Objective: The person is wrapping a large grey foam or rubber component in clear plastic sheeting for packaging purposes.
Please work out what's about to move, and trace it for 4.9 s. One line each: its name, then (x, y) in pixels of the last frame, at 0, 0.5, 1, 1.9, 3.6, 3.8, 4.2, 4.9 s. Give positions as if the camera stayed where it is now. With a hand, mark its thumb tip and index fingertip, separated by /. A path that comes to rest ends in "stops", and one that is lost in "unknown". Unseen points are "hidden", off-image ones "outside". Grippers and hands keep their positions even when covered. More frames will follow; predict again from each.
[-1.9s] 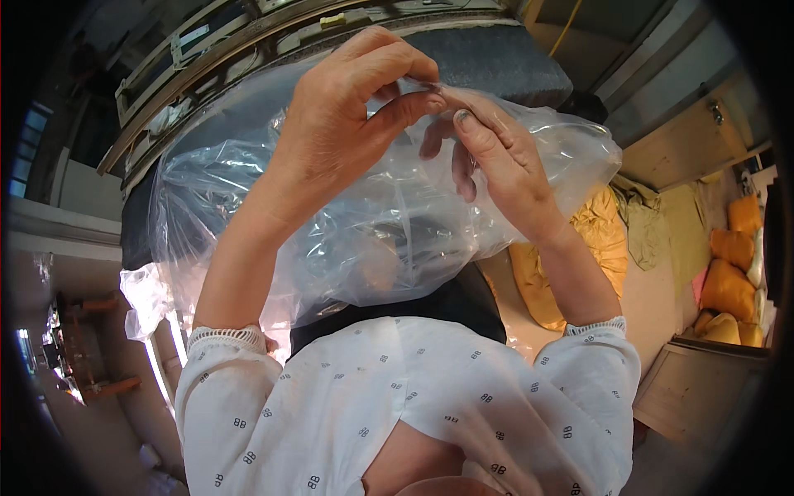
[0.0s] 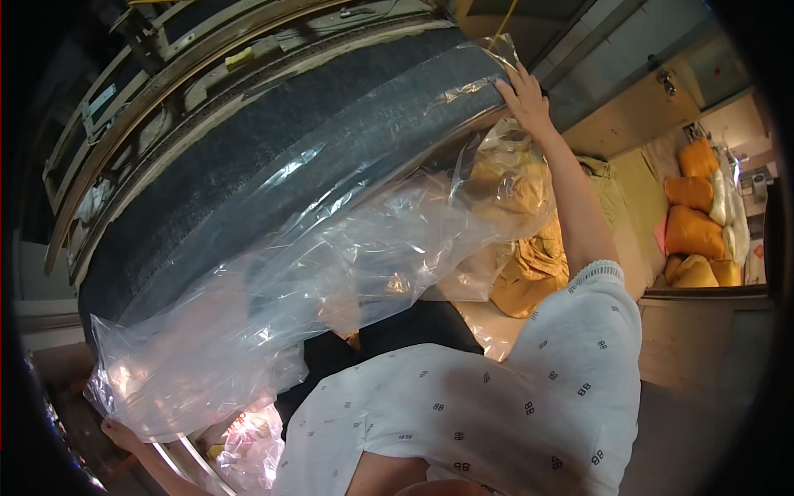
large clear plastic sheet: (329, 248) (218, 313) (194, 333) (285, 282) (377, 274) (344, 288) (321, 231) (308, 238)
left hand: (106, 415)/(104, 414) (82, 352)/(82, 350) (83, 404)/(80, 400) (85, 450)/(82, 442) (247, 367)/(250, 359) (121, 410)/(116, 402) (86, 362)/(88, 368) (79, 358)/(76, 360)
right hand: (500, 84)/(513, 65) (488, 64)/(484, 47) (470, 53)/(462, 38) (440, 96)/(434, 71) (660, 161)/(664, 159) (605, 114)/(611, 111) (511, 49)/(516, 51) (440, 65)/(436, 46)

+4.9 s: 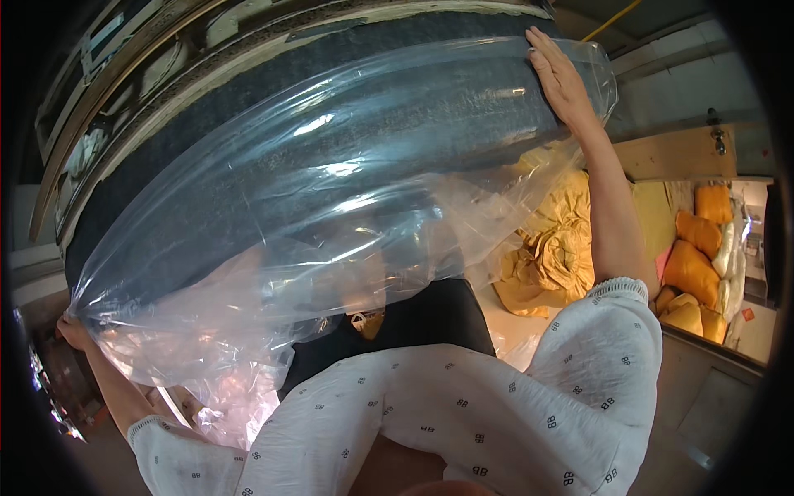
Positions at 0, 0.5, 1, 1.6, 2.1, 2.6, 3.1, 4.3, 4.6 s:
large clear plastic sheet: (335, 211) (228, 272) (252, 255) (300, 221) (356, 204) (369, 195) (362, 196) (346, 186) (271, 229)
left hand: (62, 312)/(60, 314) (53, 340)/(51, 337) (73, 259)/(77, 257) (73, 272)/(74, 268) (75, 324)/(72, 324) (73, 369)/(72, 371) (75, 389)/(75, 390) (56, 303)/(51, 304) (63, 295)/(63, 299)
right hand: (535, 58)/(533, 35) (539, 30)/(536, 22) (617, 84)/(617, 69) (563, 63)/(563, 43) (595, 102)/(594, 83) (584, 65)/(587, 46) (582, 53)/(576, 43) (567, 49)/(570, 49) (553, 64)/(561, 44)

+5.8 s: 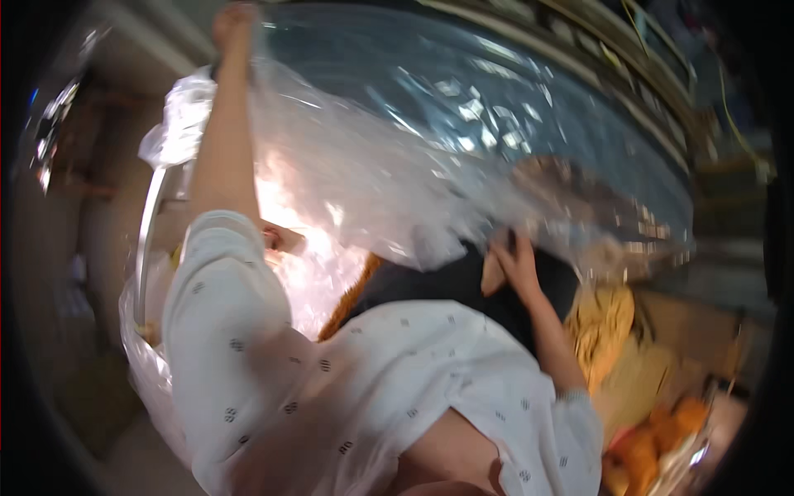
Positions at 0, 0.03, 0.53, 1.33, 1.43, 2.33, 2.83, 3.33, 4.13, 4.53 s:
large clear plastic sheet: (440, 149) (424, 158) (489, 189) (533, 232) (568, 243) (517, 189) (517, 208) (483, 159) (478, 143) (488, 151)
left hand: (245, 10)/(237, 7) (238, 10)/(231, 8) (244, 20)/(238, 16) (248, 7)/(242, 5) (276, 1)/outside (207, 37)/(201, 40) (130, 81)/(134, 69) (173, 18)/(181, 17) outside outside
right hand: (498, 247)/(508, 226) (498, 239)/(504, 228) (686, 288)/(680, 268) (660, 361)/(660, 352) (703, 380)/(705, 374) (683, 188)/(693, 183) (651, 177)/(651, 175) (717, 168)/(716, 161) (683, 160)/(684, 160) (681, 153)/(682, 158)

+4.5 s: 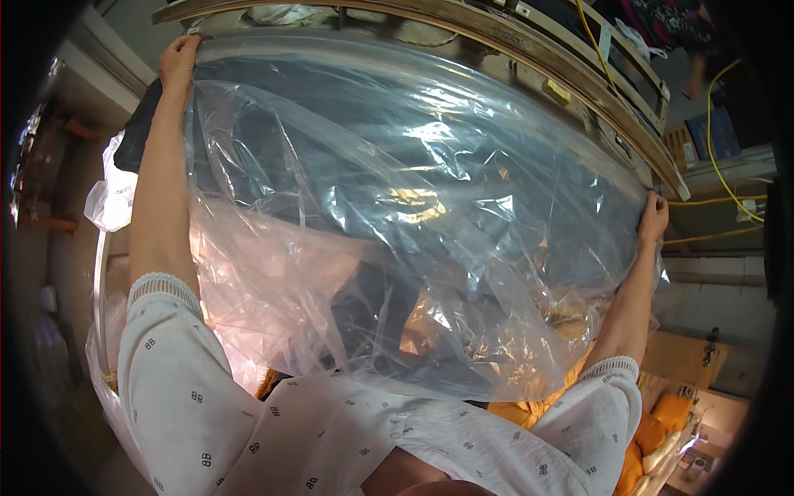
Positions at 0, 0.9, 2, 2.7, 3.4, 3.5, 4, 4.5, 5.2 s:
large clear plastic sheet: (403, 223) (363, 209) (365, 260) (504, 298) (544, 310) (523, 309) (455, 284) (487, 309) (489, 308)
left hand: (192, 36)/(191, 40) (148, 60)/(157, 56) (80, 135)/(87, 130) (432, 155)/(430, 145) (411, 143)/(398, 147) (373, 152)/(355, 158) (326, 145)/(300, 154) (321, 139)/(299, 151) (314, 139)/(293, 149)
right hand: (650, 190)/(652, 195) (669, 198)/(665, 197) (663, 242)/(652, 238) (649, 253)/(651, 248) (695, 265)/(692, 263) (660, 261)/(658, 265) (658, 258)/(659, 254) (617, 278)/(625, 263) (651, 254)/(654, 254)

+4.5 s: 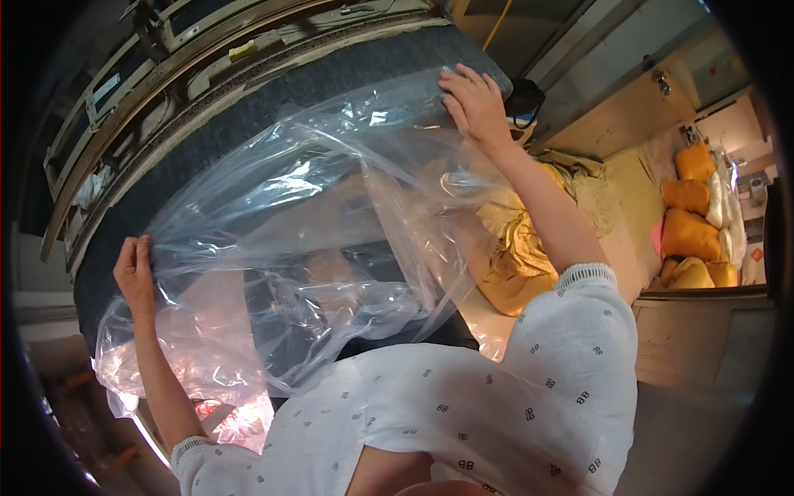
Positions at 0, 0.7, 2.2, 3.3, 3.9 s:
large clear plastic sheet: (323, 236) (322, 234) (303, 223) (246, 211) (257, 208)
left hand: (143, 238)/(142, 255) (143, 241)/(141, 257) (134, 320)/(131, 325) (99, 198)/(99, 199) (100, 211)/(99, 223)
right hand: (450, 97)/(446, 79) (465, 47)/(470, 44) (401, 51)/(416, 53) (392, 18)/(399, 18) (405, 9)/(422, 12)

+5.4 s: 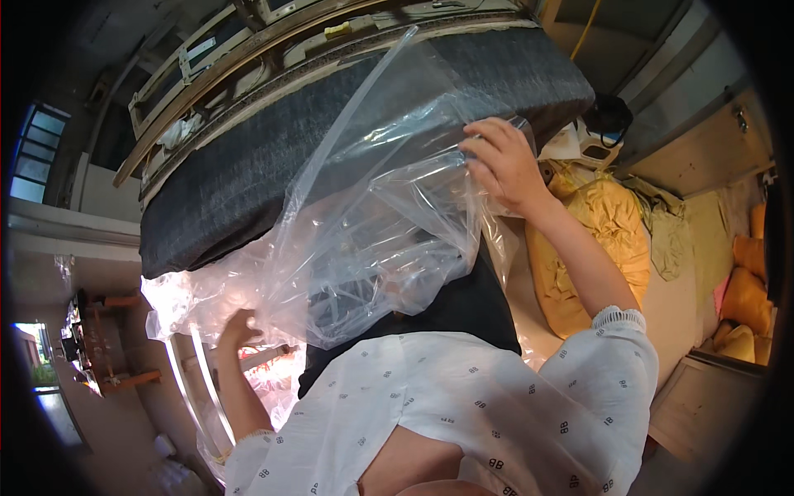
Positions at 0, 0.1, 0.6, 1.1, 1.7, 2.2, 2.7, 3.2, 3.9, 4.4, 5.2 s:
large clear plastic sheet: (366, 217) (372, 213) (397, 209) (405, 196) (417, 216) (392, 248) (315, 265) (284, 297) (291, 306) (287, 311) (225, 314)
left hand: (253, 330)/(254, 317) (229, 293)/(235, 289) (407, 98)/(389, 93) (411, 56)/(406, 51) (447, 65)/(434, 55) (401, 121)/(410, 109) (83, 299)/(83, 296) (236, 288)/(232, 246) (313, 286)/(317, 279) (305, 279)/(299, 276) (93, 313)/(90, 312)
right hand: (477, 167)/(471, 145) (480, 147)/(484, 126) (483, 147)/(499, 116) (458, 62)/outside (468, 78)/(461, 74) (487, 60)/(484, 59) (665, 141)/(664, 140) (367, 218)/(352, 186) (366, 276)/(352, 273) (341, 294)/(337, 282) (474, 204)/(460, 195)

